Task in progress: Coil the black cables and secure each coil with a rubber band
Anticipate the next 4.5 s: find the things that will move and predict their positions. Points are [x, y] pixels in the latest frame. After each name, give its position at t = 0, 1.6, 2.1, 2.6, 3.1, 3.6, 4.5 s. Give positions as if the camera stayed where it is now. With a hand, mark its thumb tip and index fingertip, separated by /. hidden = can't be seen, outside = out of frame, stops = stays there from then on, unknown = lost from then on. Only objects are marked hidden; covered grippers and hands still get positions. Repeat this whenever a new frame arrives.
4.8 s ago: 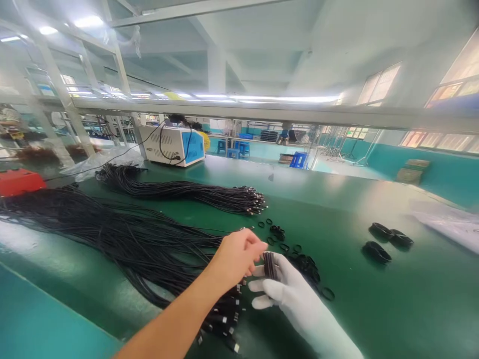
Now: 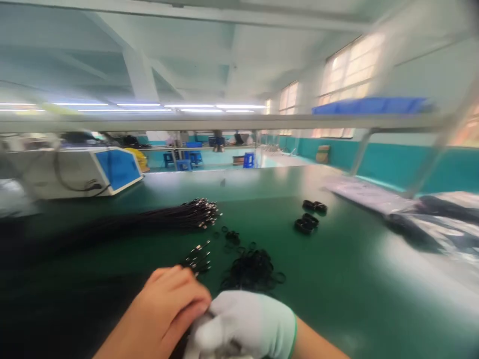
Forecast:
black cable: hidden [220, 325] [231, 299] [220, 341] [219, 327] [227, 315] [214, 334]
left hand: [212, 292]/[212, 310] [206, 275]/[207, 289] [208, 340]/[201, 358] [194, 304]/[202, 309] [203, 350]/outside [180, 317]/[189, 319] [177, 336]/[189, 346]
right hand: [197, 317]/[189, 347] [218, 313]/[191, 335] [226, 275]/[221, 285] [220, 338]/[189, 336] [206, 322]/[194, 320] [222, 301]/[206, 296] [206, 321]/[188, 310]

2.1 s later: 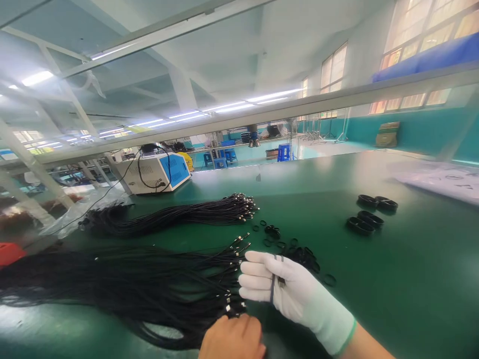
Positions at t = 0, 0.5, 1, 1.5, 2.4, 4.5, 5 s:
black cable: [273, 286] [265, 319] [264, 308] [270, 299] [259, 312] [257, 352] outside
left hand: [254, 317]/[248, 330] [240, 283]/[246, 289] [250, 323]/[245, 332] [228, 292]/[235, 295] [227, 306]/[237, 317] [239, 343]/[253, 332] [245, 358]/[264, 339]
right hand: [269, 262]/[264, 271] [267, 315]/[239, 308] [253, 300]/[242, 296] [267, 285]/[251, 277] [253, 299]/[236, 286] unknown

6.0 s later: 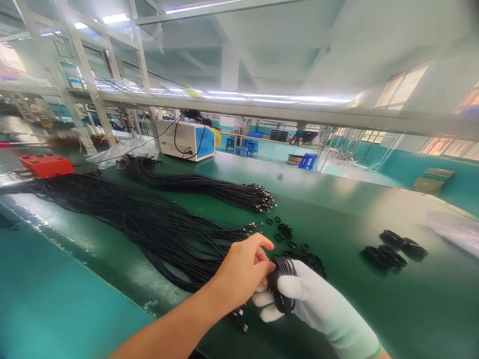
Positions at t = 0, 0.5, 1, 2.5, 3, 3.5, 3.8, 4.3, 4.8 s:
black cable: [282, 283] [279, 281] [284, 278] [298, 261] [303, 260] [308, 260] [286, 273] [309, 277] [311, 274]
black rubber band: hidden hidden hidden hidden hidden hidden [289, 293] [285, 290] [297, 269]
left hand: [271, 266]/[275, 253] [269, 267]/[269, 262] [272, 289]/[273, 286] [282, 270]/[276, 268] unknown
right hand: [282, 287]/[268, 287] [271, 283]/[266, 287] [276, 269]/[271, 277] [281, 256]/[280, 255] unknown

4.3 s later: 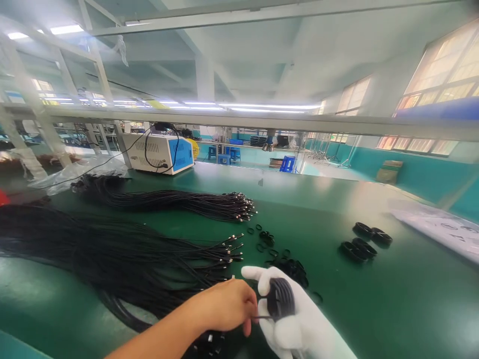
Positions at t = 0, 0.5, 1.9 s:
black cable: [281, 300] [283, 299] [255, 287]
black rubber band: [263, 317] [271, 291] hidden
left hand: [251, 306]/[251, 322] [270, 285]/[263, 280] [243, 269]/[260, 265]
right hand: [270, 338]/[264, 296] [283, 324]/[266, 287] [252, 304]/[244, 276]

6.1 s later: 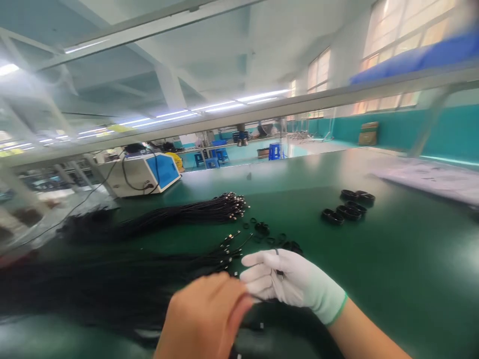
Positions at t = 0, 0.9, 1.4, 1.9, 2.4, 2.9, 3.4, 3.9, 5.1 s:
black cable: [275, 274] [262, 285] [264, 286] [247, 330] [259, 280] [238, 358] [256, 279] [245, 296] [235, 327]
right hand: [266, 254]/[254, 265] [259, 268]/[248, 277] [261, 266]/[244, 263] [245, 330]/[225, 338] [252, 265]/[242, 260] [232, 353]/[224, 349] [252, 258]/[241, 252] [233, 292]/[229, 287] [231, 334]/[216, 351]

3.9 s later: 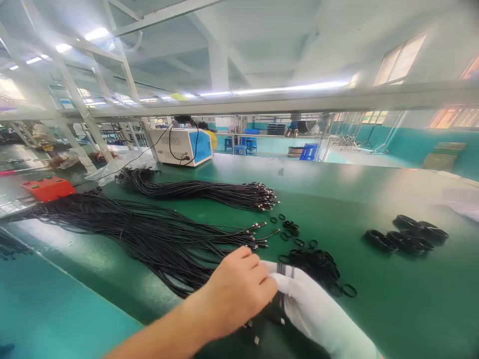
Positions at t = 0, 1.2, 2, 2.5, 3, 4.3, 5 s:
black cable: [282, 282] [273, 308] [279, 333] [299, 337] [278, 326] [293, 281] [284, 298]
left hand: [267, 288]/[261, 296] [264, 285]/[269, 288] [266, 316]/[284, 306] [284, 345]/[299, 331] [263, 310]/[288, 307] [277, 293]/[278, 282] [267, 279]/[275, 277]
right hand: [272, 275]/[266, 268] [276, 314]/[254, 321] unknown

